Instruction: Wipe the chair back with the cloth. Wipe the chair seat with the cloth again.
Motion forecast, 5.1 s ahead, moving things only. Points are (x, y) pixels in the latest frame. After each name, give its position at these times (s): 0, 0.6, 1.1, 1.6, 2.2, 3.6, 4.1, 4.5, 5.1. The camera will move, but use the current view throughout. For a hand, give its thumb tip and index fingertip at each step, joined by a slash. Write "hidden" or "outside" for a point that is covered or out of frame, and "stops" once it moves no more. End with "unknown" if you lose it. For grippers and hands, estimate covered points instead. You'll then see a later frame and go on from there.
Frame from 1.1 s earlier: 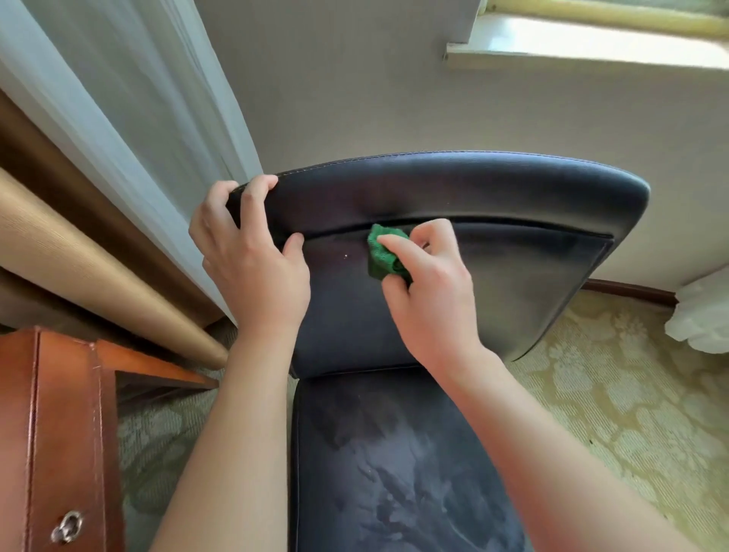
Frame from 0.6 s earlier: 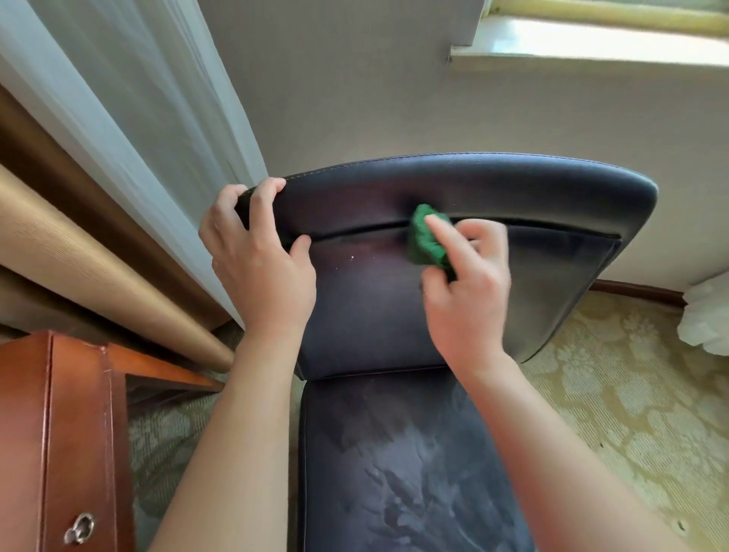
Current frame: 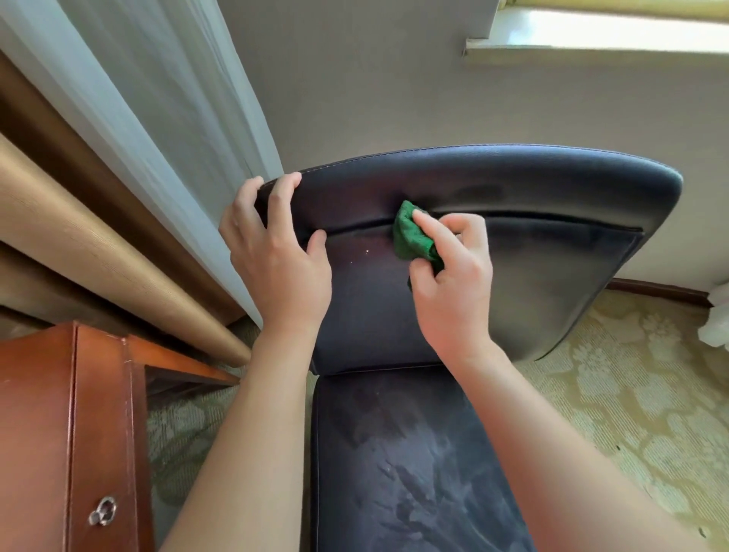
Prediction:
green cloth: (413, 234) (353, 255) (387, 254) (334, 296) (333, 266) (471, 280) (439, 382) (438, 383) (366, 395)
black leather swivel chair: (444, 351) (414, 350) (412, 350) (416, 346) (425, 345) (435, 353) (427, 368) (418, 397) (413, 399)
left hand: (317, 234)/(292, 179) (283, 250)/(267, 186) (294, 245)/(281, 182) (294, 244)/(282, 180) (295, 244)/(282, 181) (320, 274)/(257, 242) (338, 370)/(300, 346) (346, 424)/(330, 400) (340, 431)/(327, 405)
right hand: (429, 259)/(422, 211) (369, 286)/(345, 242) (407, 285)/(385, 236) (354, 308)/(322, 286) (355, 289)/(326, 251) (477, 309)/(478, 263) (448, 397)/(439, 366) (443, 393)/(444, 371) (377, 403)/(365, 389)

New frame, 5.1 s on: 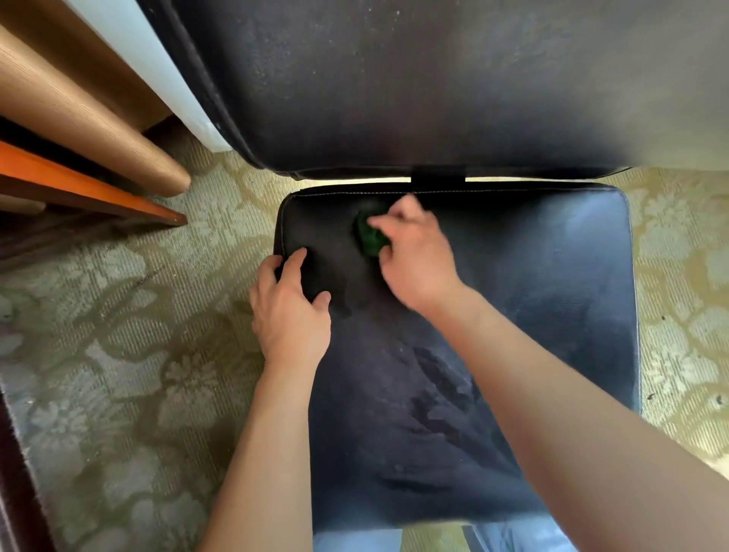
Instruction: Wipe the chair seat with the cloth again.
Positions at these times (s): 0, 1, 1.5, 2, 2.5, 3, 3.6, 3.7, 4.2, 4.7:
green cloth: (370, 233) (349, 363) (408, 312) (373, 382) (397, 497) (486, 401) (621, 442) (575, 441) (614, 400) (501, 434)
black leather swivel chair: (456, 245) (449, 258) (475, 328) (470, 350) (477, 392) (489, 386) (525, 373) (525, 375) (527, 372) (531, 386)
left hand: (321, 291)/(298, 248) (299, 309)/(285, 261) (329, 393)/(311, 348) (311, 396)/(305, 345) (344, 445)/(345, 404) (359, 451)/(354, 408) (440, 443)/(438, 393) (438, 442)/(438, 392) (421, 436)/(433, 390) (441, 442)/(435, 394)
right hand: (389, 249)/(368, 223) (382, 352)/(337, 345) (442, 326)/(406, 298) (403, 391)/(365, 370) (439, 491)/(391, 479) (511, 430)/(477, 394) (634, 473)/(627, 425) (586, 479)/(570, 425) (629, 435)/(611, 385) (518, 455)/(492, 417)

